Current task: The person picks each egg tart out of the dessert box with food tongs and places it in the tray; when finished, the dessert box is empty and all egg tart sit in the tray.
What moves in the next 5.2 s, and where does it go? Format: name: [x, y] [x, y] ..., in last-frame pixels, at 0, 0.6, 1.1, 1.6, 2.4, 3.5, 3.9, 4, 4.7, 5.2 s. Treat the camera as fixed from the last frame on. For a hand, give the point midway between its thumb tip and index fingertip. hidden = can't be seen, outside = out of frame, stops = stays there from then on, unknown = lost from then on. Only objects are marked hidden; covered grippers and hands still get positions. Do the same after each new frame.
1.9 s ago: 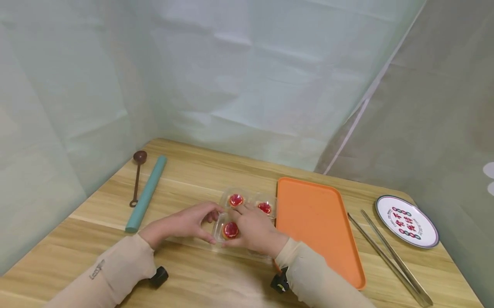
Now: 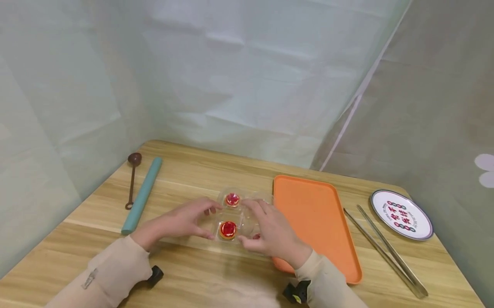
clear plastic dome lid: [239, 223] [250, 224] [242, 229] [240, 236] [227, 254] [209, 266] stops
left hand: [210, 225] [225, 227] [229, 232] [225, 234] [211, 253] [195, 264] [195, 262] [195, 261] [216, 247] [230, 239]
right hand: [232, 221] [241, 223] [242, 230] [243, 237] [229, 254] [211, 269] [209, 268] [210, 266] [231, 242] [242, 237]

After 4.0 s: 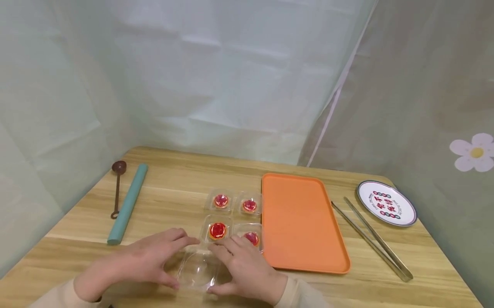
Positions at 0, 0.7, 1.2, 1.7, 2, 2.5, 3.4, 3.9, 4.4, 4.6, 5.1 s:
clear plastic dome lid: [251, 237] [251, 237] [251, 237] [250, 239] [249, 239] [250, 239] [251, 235] [253, 232] [250, 234] [249, 239] [245, 257]
left hand: [183, 265] [204, 250] [219, 240] [227, 238] [228, 238] [229, 239] [229, 238] [231, 235] [234, 237] [233, 240] [231, 259]
right hand: [199, 269] [219, 243] [231, 237] [232, 238] [231, 238] [231, 236] [237, 230] [241, 229] [244, 233] [246, 237] [247, 258]

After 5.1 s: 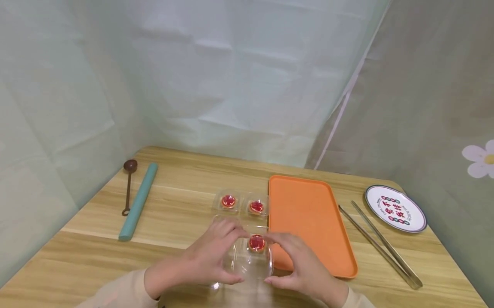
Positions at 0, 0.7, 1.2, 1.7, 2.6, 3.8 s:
clear plastic dome lid: [252, 258] [248, 278] [248, 280] stops
left hand: [239, 259] [236, 280] [235, 282] [235, 283] [211, 222] [209, 198]
right hand: [255, 258] [251, 281] [250, 284] [251, 284] [251, 246] [220, 196]

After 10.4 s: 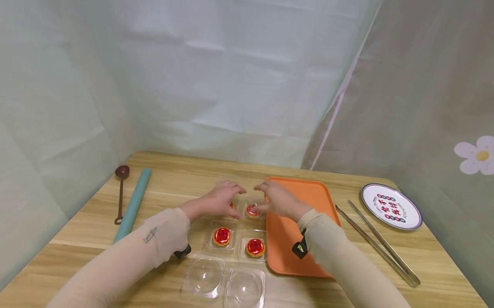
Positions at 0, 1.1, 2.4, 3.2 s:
clear plastic dome lid: [253, 209] [255, 204] [277, 186] [261, 182]
right hand: [244, 199] [242, 203] [261, 183] [253, 177]

